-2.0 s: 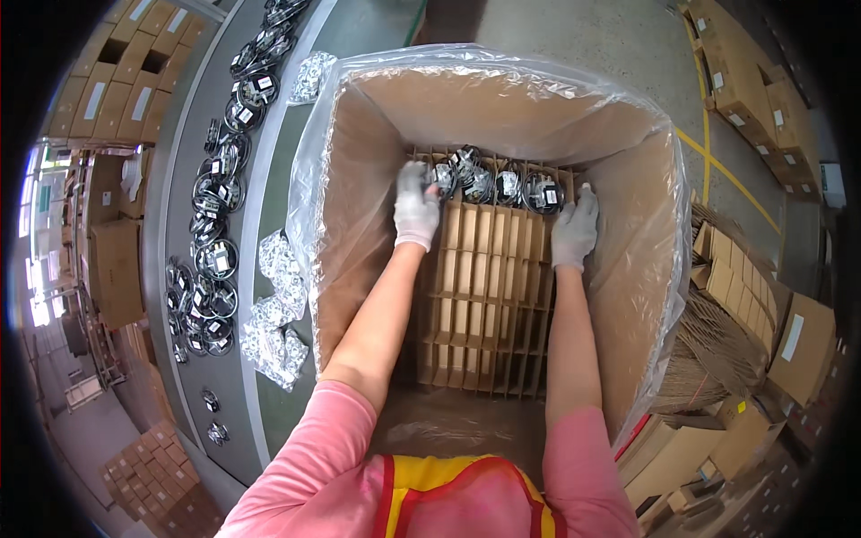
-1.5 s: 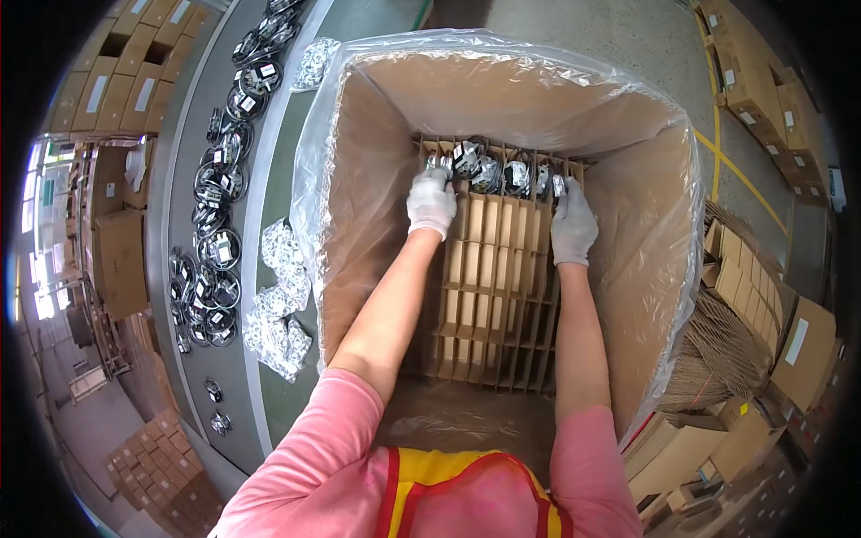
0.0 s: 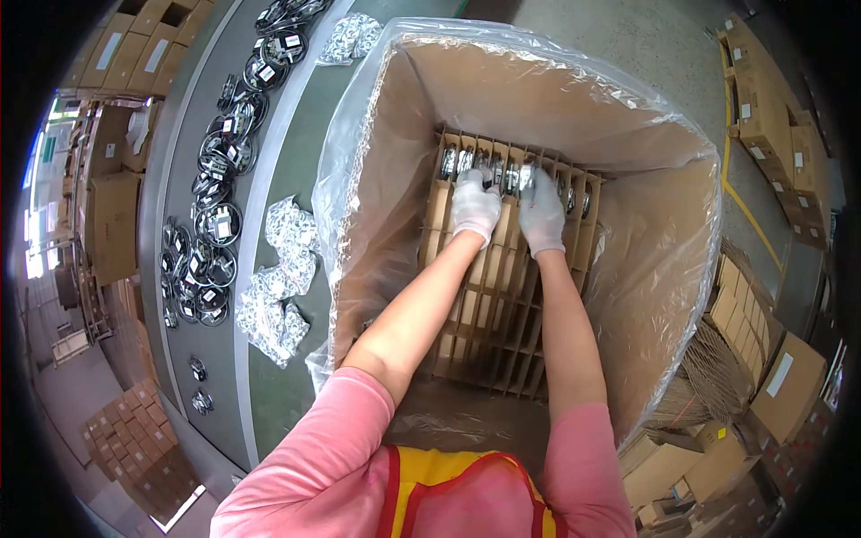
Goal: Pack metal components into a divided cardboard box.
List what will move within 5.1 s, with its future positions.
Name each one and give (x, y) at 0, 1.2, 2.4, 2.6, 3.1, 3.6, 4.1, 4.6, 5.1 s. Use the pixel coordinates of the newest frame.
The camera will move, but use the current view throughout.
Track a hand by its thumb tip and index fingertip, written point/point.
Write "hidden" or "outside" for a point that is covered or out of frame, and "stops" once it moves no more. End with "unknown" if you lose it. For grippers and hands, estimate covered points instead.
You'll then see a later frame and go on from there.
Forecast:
bunch of coiled metal thermostats: hidden hidden (233, 387) (235, 384) (234, 383) (239, 408) (242, 408) (217, 414) (222, 407)
bunch of coiled metal thermostats: hidden hidden (212, 358) (212, 358) (205, 353) (231, 376) (215, 359) (202, 345) (196, 361)
coiled metal thermostat: hidden hidden (242, 374) (242, 368) (220, 342) stops
coiled metal thermostat: hidden hidden (221, 353) (216, 315) (208, 301) stops
left hand: (494, 187)/(489, 176) (221, 283)/(194, 283) (234, 398)/(227, 392) (231, 390)/(226, 383) (205, 353)/(202, 348) (242, 427)/(234, 420) (250, 423)/(242, 422) (218, 421)/(218, 417) (225, 409)/(218, 405)
right hand: (538, 185)/(546, 169) (360, 235)/(359, 196) (232, 362)/(212, 347) (208, 312)/(208, 301) (225, 352)/(212, 340) (241, 374)/(229, 372) (235, 366)/(224, 369) (205, 348)/(202, 343) (204, 367)/(207, 364)

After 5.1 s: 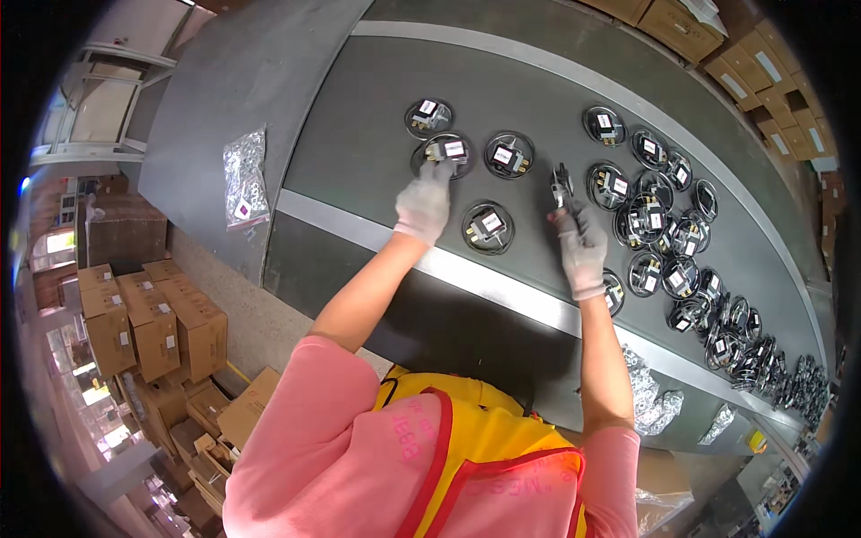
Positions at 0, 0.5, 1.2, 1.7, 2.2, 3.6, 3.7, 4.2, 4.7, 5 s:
bunch of coiled metal thermostats: (433, 161) (413, 136) (409, 114) (524, 110) (464, 170) (571, 131) (567, 128) (569, 197) (618, 530) (607, 472)
bunch of coiled metal thermostats: (561, 188) (500, 232) (610, 183) (627, 122) (694, 130) (633, 173) (648, 167) (724, 444) (595, 522) (574, 492)
coiled metal thermostat: (428, 117) (428, 117) (404, 104) hidden hidden hidden hidden hidden hidden hidden
left hand: (443, 183)/(446, 166) (411, 146)/(410, 143) (417, 140)/(414, 126) (516, 140)/(517, 120) (480, 200)/(480, 192) (564, 157)/(563, 148) (561, 161)/(563, 152) (568, 213)/(569, 205) (609, 535)/(625, 529) (594, 485)/(601, 477)
right hand: (556, 213)/(556, 215) (504, 258)/(513, 254) (592, 204)/(601, 204) (604, 152)/(618, 134) (668, 128)/(680, 134) (605, 192)/(622, 179) (628, 176)/(639, 175) (715, 461)/(725, 459) (608, 514)/(606, 516) (584, 487)/(581, 489)

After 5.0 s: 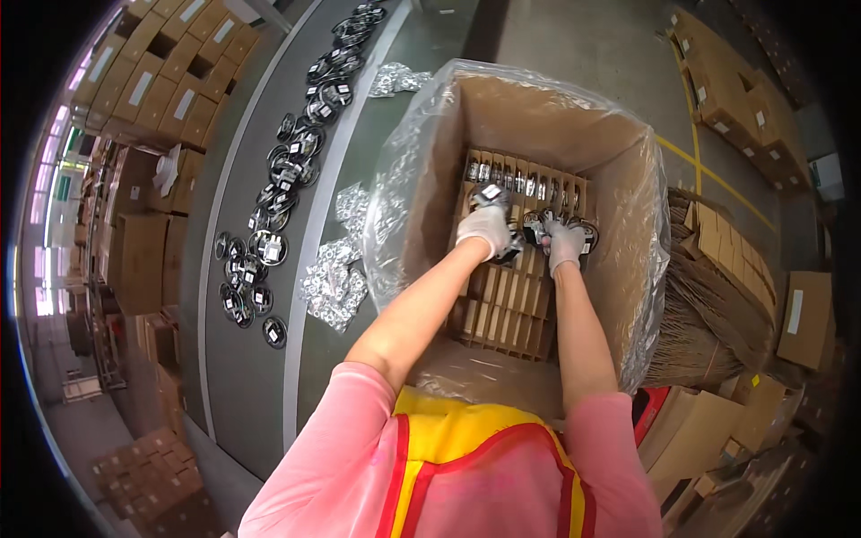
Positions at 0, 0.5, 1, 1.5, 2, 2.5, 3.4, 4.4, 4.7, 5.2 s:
left hand: (503, 231)/(500, 219) (480, 212)/(479, 209) (479, 217)/(478, 212) (478, 214)/(470, 206) (466, 210)/(458, 205) (489, 210)/(475, 193) (513, 220)/(511, 204) (507, 217)/(505, 210) (504, 214)/(505, 200) (527, 148)/(525, 134)
right hand: (547, 221)/(553, 223) (553, 228)/(562, 224) (577, 229)/(577, 228) (578, 238)/(584, 229) (569, 230)/(580, 221) (551, 238)/(566, 214) (553, 229)/(564, 214) (567, 237)/(575, 237) (561, 232)/(567, 229) (524, 239)/(526, 227)

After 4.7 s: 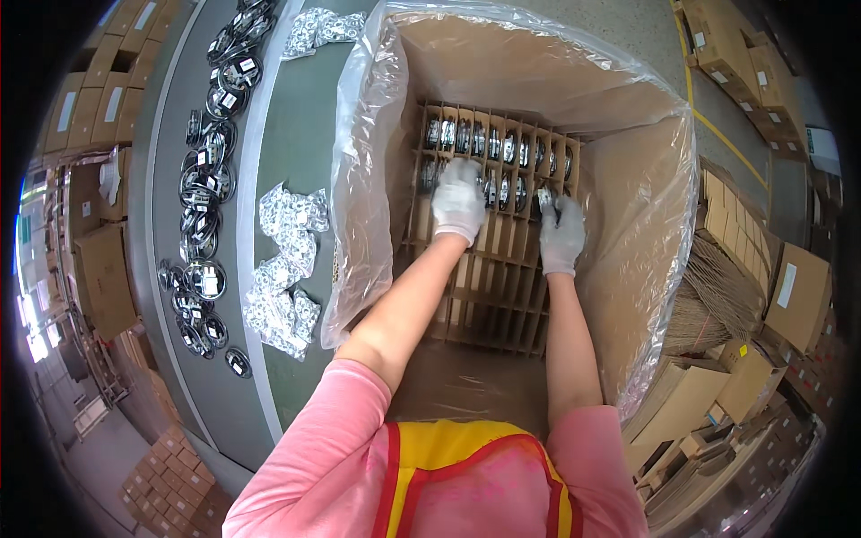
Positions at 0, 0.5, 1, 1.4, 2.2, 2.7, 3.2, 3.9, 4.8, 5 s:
coiled metal thermostat: (238, 362) (238, 362) (238, 362) (231, 381) (236, 406) (236, 406) (236, 406) (236, 406) (236, 406) hidden
coiled metal thermostat: hidden hidden hidden hidden (216, 385) (217, 412) stops
coiled metal thermostat: hidden hidden hidden hidden (229, 335) (189, 287) stops
coiled metal thermostat: hidden hidden hidden hidden (172, 328) (172, 328) (172, 328) (187, 308) (186, 325) (186, 325)
coiled metal thermostat: hidden hidden hidden hidden (155, 283) (155, 283) (155, 283) (155, 283) (162, 273) (158, 316)
coiled metal thermostat: hidden hidden hidden hidden (237, 374) (240, 370) (255, 382) (243, 397) stops
coiled metal thermostat: hidden hidden hidden hidden (244, 322) (238, 326) (200, 279) (217, 308) (215, 286) (226, 335)
coiled metal thermostat: hidden hidden hidden hidden (235, 299) (230, 285) (224, 271) (233, 294) (219, 305) (217, 307)
left hand: (475, 187)/(474, 170) (510, 137)/(506, 113) (255, 326)/(236, 323) (243, 366)/(231, 362) (219, 380)/(212, 390) (229, 380)/(217, 382) (258, 408)/(250, 402) (178, 313)/(177, 309) (168, 265)/(163, 261) (152, 312)/(156, 305)
right hand: (547, 208)/(554, 203) (500, 214)/(502, 197) (211, 239)/(204, 219) (218, 264)/(218, 245) (214, 325)/(211, 322) (219, 330)/(202, 323) (194, 280)/(197, 270) (210, 287)/(213, 282) (238, 281)/(218, 268) (238, 316)/(220, 316)

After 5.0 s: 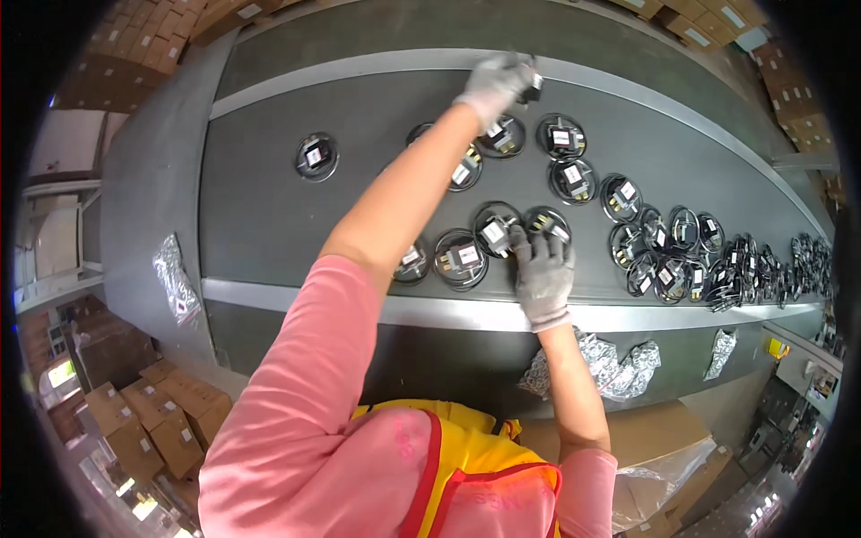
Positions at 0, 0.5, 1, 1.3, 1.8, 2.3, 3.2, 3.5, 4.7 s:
bunch of coiled metal thermostats: hidden (324, 221) (322, 229) (335, 209) (357, 219) (286, 164) (333, 130) (372, 189) (358, 245)
bunch of coiled metal thermostats: hidden (585, 229) (520, 235) (510, 242) (453, 261) (481, 231) (460, 107) (518, 196) (526, 233)
coiled metal thermostat: (409, 258) (409, 258) (409, 258) (409, 258) (359, 218) hidden hidden hidden hidden
coiled metal thermostat: (499, 229) (452, 260) (452, 260) (452, 260) (453, 253) hidden hidden hidden hidden
coiled metal thermostat: (546, 229) (494, 230) (494, 230) (507, 239) hidden hidden hidden hidden hidden
left hand: (534, 75)/(528, 71) (321, 251)/(319, 232) (330, 262)/(323, 245) (339, 244)/(334, 231) (361, 252)/(366, 238) (283, 172)/(283, 171) (350, 142)/(333, 127) (383, 208)/(374, 187) (376, 274)/(367, 243)
right hand: (531, 259)/(528, 223) (569, 225)/(570, 221) (520, 251)/(525, 248) (518, 274)/(520, 259) (459, 290)/(467, 275) (466, 266)/(472, 246) (440, 139)/(455, 132) (496, 211)/(508, 205) (513, 254)/(515, 241)

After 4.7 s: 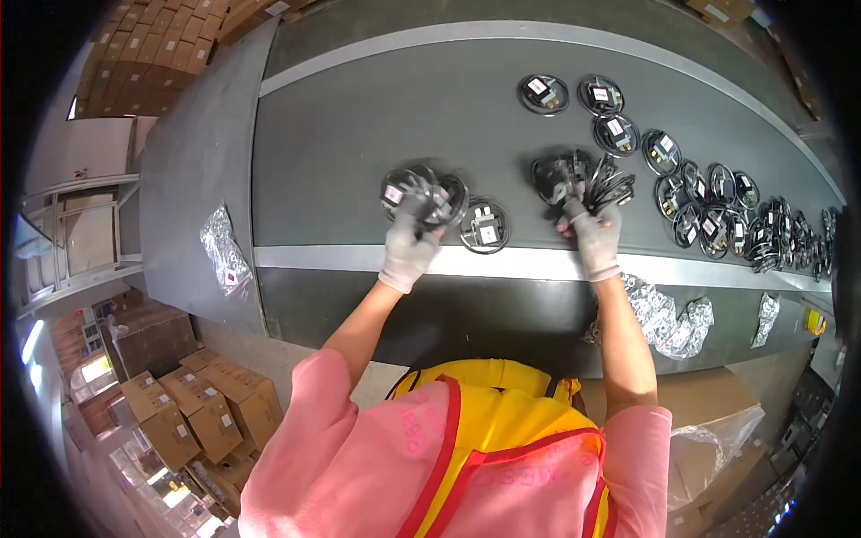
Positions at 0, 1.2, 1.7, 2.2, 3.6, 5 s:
bunch of coiled metal thermostats: (422, 196) (658, 353) (655, 427) (633, 375) (633, 390) (635, 394)
bunch of coiled metal thermostats: (581, 182) (671, 485) (610, 446) (614, 441) (622, 433) (621, 428)
left hand: (439, 226)/(431, 193) (648, 364)/(668, 313) (644, 439)/(661, 427) (630, 363)/(644, 350) (622, 397)/(627, 388) (623, 402)/(630, 396)
right hand: (571, 201)/(571, 190) (670, 481)/(671, 483) (611, 441)/(610, 441) (616, 438)/(612, 439) (610, 429)/(622, 444) (603, 425)/(617, 426)

